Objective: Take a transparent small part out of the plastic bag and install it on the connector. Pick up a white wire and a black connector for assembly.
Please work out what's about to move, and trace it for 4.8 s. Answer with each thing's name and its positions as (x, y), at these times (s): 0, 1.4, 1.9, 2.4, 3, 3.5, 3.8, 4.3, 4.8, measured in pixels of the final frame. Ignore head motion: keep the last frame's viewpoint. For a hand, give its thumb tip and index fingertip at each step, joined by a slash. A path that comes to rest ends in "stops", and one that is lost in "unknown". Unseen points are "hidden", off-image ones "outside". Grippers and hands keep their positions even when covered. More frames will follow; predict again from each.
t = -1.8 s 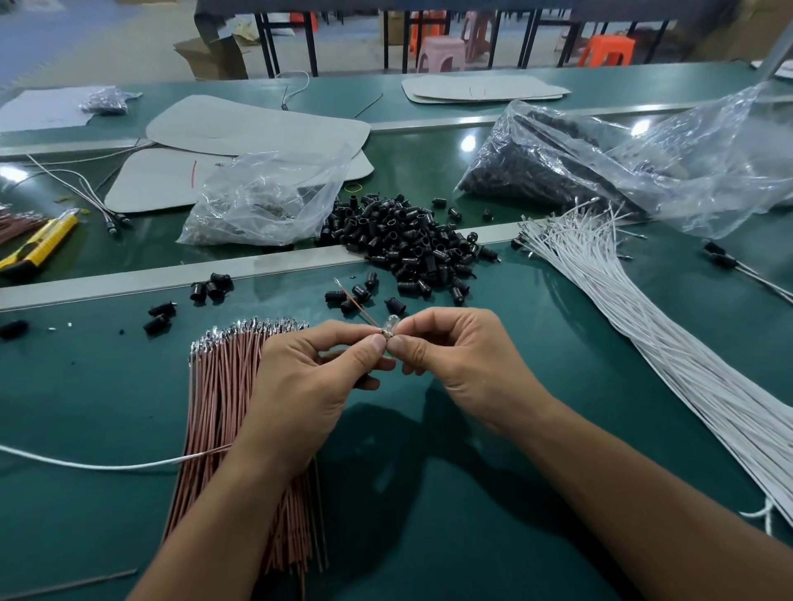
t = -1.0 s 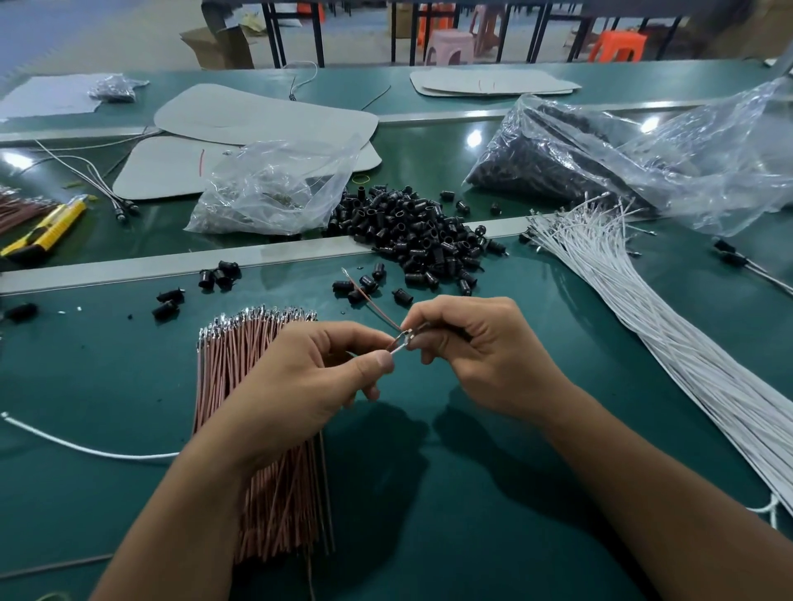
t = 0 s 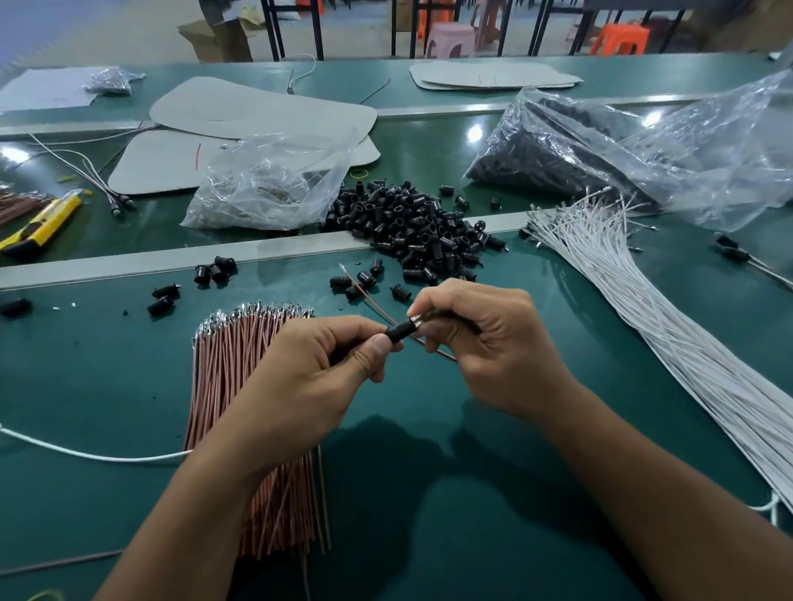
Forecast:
black connector with white and brown wires: (400, 331) (408, 302) (716, 125) (737, 247) stops
small transparent bulb: (420, 318) (424, 282) hidden hidden hidden hidden hidden hidden hidden
white wire: hidden hidden hidden hidden hidden (695, 298) outside (445, 399) (414, 310)
white wire: hidden hidden hidden hidden hidden hidden (700, 260) (592, 291) (616, 366)
left hand: (388, 340)/(401, 359) (404, 319)/(419, 324) (383, 332)/(383, 327) (354, 339)/(350, 336) (360, 345)/(354, 339) (362, 341)/(355, 331) (361, 339)/(354, 332) (348, 310)/(371, 288) (179, 272)/(195, 262)
right hand: (421, 314)/(414, 316) (406, 312)/(403, 269) (733, 97)/(717, 98) outside (657, 241)/(665, 249) (638, 249)/(661, 252) (749, 135)/(751, 153) (425, 385)/(440, 391) (615, 327)/(609, 328)

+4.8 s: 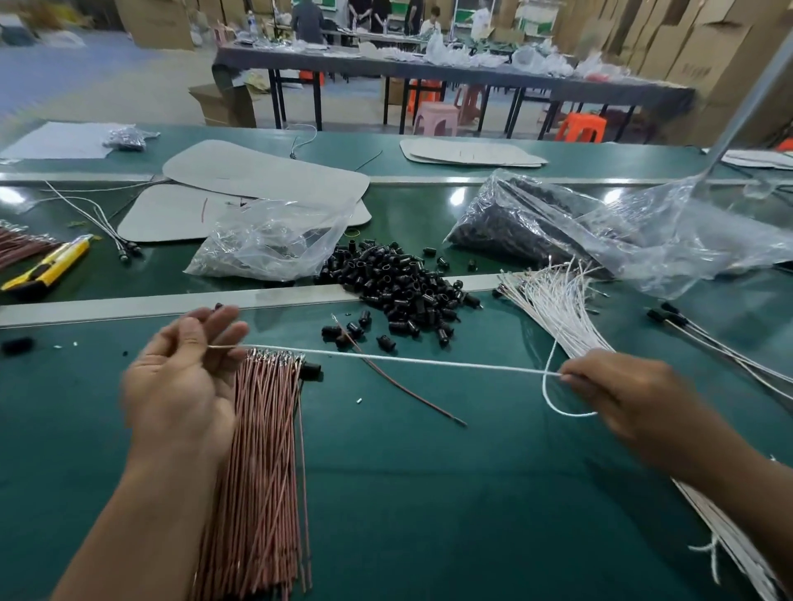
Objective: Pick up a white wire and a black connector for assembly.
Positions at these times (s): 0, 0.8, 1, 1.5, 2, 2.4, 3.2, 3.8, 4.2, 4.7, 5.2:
white wire: (396, 359) (289, 318) (296, 342) (423, 402) (525, 445) (551, 472) (513, 479) (513, 488) (505, 483) (499, 489) (498, 482)
white wire: (564, 413) (503, 387) (576, 333) (585, 325) stops
black connector: hidden hidden hidden (362, 331) (386, 341) (366, 335) (351, 376) (377, 376) (376, 370) stops
left hand: (190, 318)/(206, 311) (144, 321)/(144, 306) (146, 309)/(160, 302) (344, 368)/(355, 375) (389, 337)/(401, 313) (371, 353)/(374, 343) (376, 387)/(367, 367) (377, 381)/(386, 356) (372, 382)/(376, 360) (367, 376)/(378, 365) (368, 380)/(372, 359)
right hand: (568, 380)/(564, 381) (503, 377)/(509, 385) (538, 335)/(538, 336) (448, 304)/(425, 310) (553, 281)/(546, 259) (486, 314)/(474, 296) (408, 367)/(405, 375) (409, 363)/(405, 372) (409, 362)/(404, 370) (397, 375)/(392, 376) (396, 373)/(393, 356)

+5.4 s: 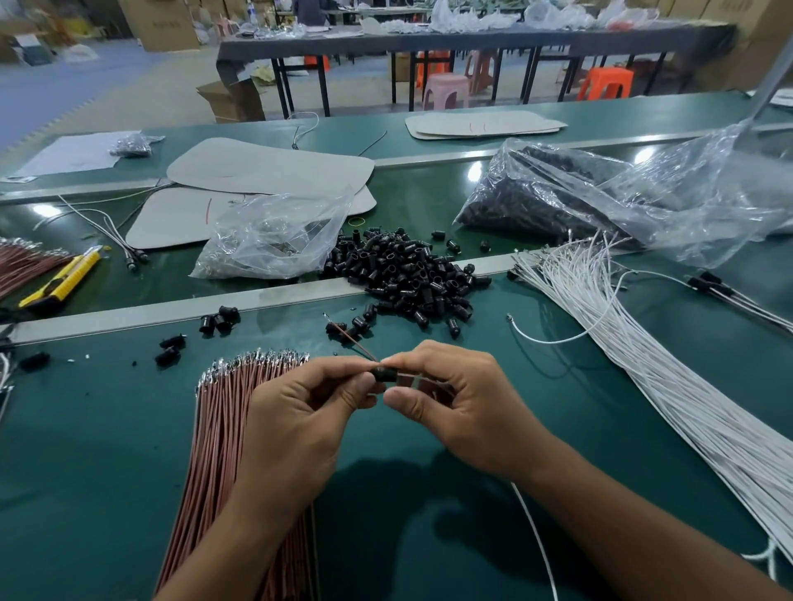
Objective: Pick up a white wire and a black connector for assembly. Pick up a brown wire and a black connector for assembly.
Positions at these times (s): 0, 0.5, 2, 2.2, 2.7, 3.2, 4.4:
white wire: (515, 489) (286, 333) (226, 485) (166, 559) (173, 555) (172, 560) (310, 451)
black connector: (385, 374) (443, 340) (326, 349) (345, 371) (359, 377) (361, 377) (447, 340)
brown wire: (359, 347) (359, 347) (453, 319) (474, 292) (396, 364) (400, 365) (356, 349)
left hand: (369, 381)/(375, 366) (107, 318)/(124, 327) (333, 361)/(339, 339) (353, 384)/(361, 357) (357, 385)/(367, 379) (355, 383)/(370, 375) (268, 353)/(257, 369)
right hand: (389, 384)/(381, 362) (447, 345)/(442, 340) (453, 320)/(445, 315) (487, 298)/(473, 286) (426, 357)/(415, 359) (427, 355)/(420, 356) (448, 341)/(436, 330)

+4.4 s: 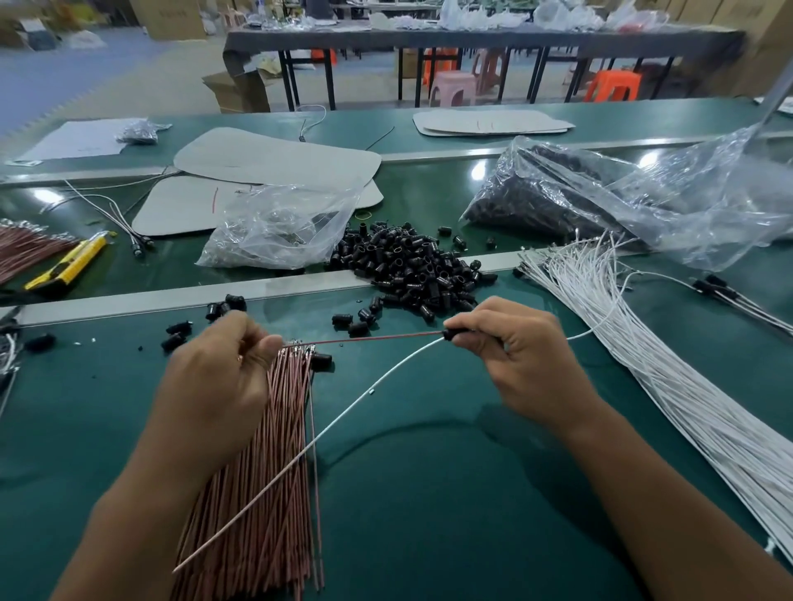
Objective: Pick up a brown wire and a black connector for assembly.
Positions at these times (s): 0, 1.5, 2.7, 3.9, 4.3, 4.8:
white wire: (316, 439) (403, 370) (162, 577) (206, 532) (202, 528) (230, 509)
black connector: (455, 333) (374, 379) (371, 389) (358, 395) (352, 385) (360, 396)
brown wire: (365, 338) (211, 482) (214, 503) (215, 513) (213, 513) (233, 507)
left hand: (277, 340)/(266, 356) (387, 396)/(396, 367) (393, 390)/(398, 396) (385, 382)/(392, 389) (377, 372)/(382, 388) (390, 384)/(390, 385)
right hand: (456, 334)/(444, 323) (410, 376)/(397, 360) (406, 387)/(399, 380) (400, 386)/(394, 387) (424, 314)/(418, 312) (323, 223)/(322, 235)

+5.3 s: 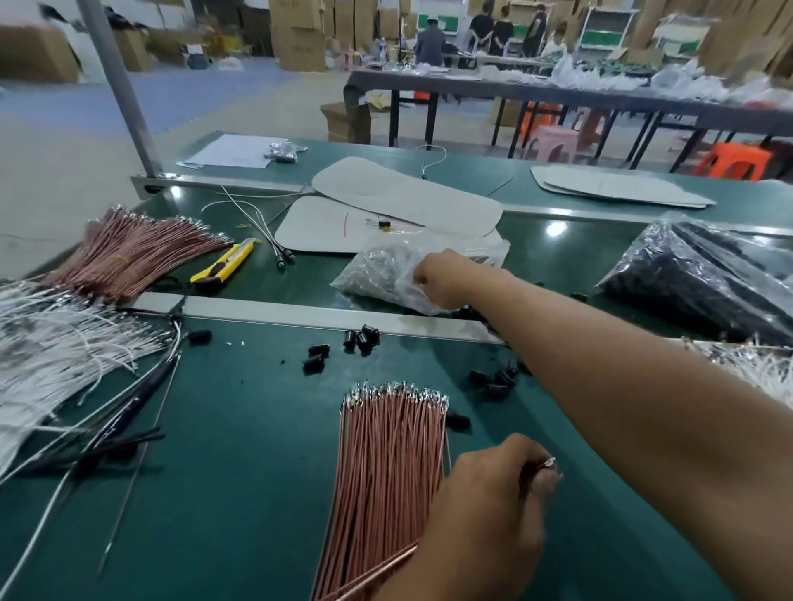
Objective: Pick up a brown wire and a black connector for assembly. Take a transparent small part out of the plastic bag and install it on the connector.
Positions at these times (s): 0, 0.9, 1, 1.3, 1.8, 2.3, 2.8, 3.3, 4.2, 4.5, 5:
white wire: (378, 571) (363, 596) outside outside outside outside outside outside outside outside hidden
black connector: (529, 473) (523, 470) (519, 471) hidden hidden hidden hidden hidden hidden hidden (546, 500)
brown wire: (365, 579) (361, 589) (360, 599) (378, 595) outside outside outside outside outside hidden hidden
small transparent bulb: hidden (587, 397) (587, 436) (559, 460) (566, 462) (569, 460) (567, 462) (565, 466) (546, 423) (565, 433) (567, 429)
left hand: (559, 469)/(557, 469) (562, 471)/(564, 493) (549, 467)/(566, 488) (546, 468)/(569, 485) (550, 470)/(565, 480) (555, 470)/(567, 484) (552, 469)/(567, 486) (550, 467)/(565, 486) (538, 442)/(551, 449) (549, 449)/(561, 454) (566, 457)/(575, 448)
right hand: (431, 282)/(429, 295) (574, 411)/(579, 399) (589, 441)/(585, 432) (567, 455)/(571, 442) (565, 456)/(572, 452) (570, 458)/(574, 451) (567, 456)/(573, 449) (567, 462)/(571, 455) (570, 453)/(568, 440) (566, 462)/(568, 455) (563, 453)/(565, 457)

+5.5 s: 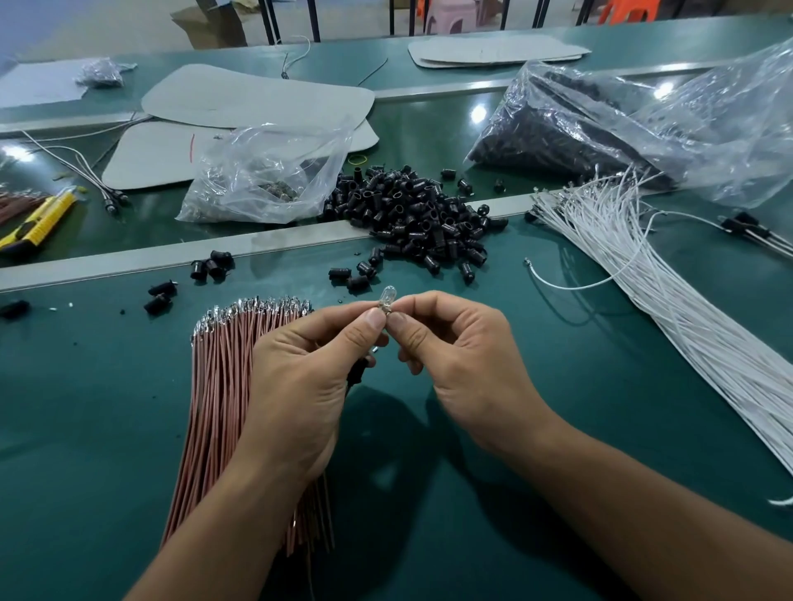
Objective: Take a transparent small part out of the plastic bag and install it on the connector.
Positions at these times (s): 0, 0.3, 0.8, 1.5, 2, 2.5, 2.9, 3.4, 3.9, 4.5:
white wire: hidden hidden (370, 361) (332, 401) (399, 328) (411, 321) (412, 320) (404, 314) (407, 317) hidden
black connector: (357, 371) (356, 376) (352, 383) (348, 385) (374, 344) (392, 329) (392, 328) (372, 329) (382, 331) (397, 333)
brown wire: hidden hidden hidden (388, 342) (396, 326) (397, 321) (398, 317) (398, 313) (403, 311) hidden
small transparent bulb: (388, 296) (392, 303) (396, 312) (405, 333) (426, 312) (422, 312) (422, 312) (432, 299) (433, 299) (418, 321)
left hand: (382, 322)/(388, 305) (384, 324)/(392, 313) (382, 338)/(397, 332) (385, 356)/(393, 327) (371, 360)/(383, 353) (379, 347)/(391, 346) (384, 348)/(392, 330) (374, 345)/(379, 331) (371, 336)/(386, 353) (383, 342)/(400, 354)
right hand: (386, 320)/(382, 319) (385, 325)/(389, 322) (387, 336)/(393, 339) (414, 327)/(402, 325) (431, 312)/(419, 309) (427, 310)/(415, 307) (427, 309)/(415, 306) (435, 300)/(422, 295) (436, 301)/(422, 295) (413, 324)/(398, 309)

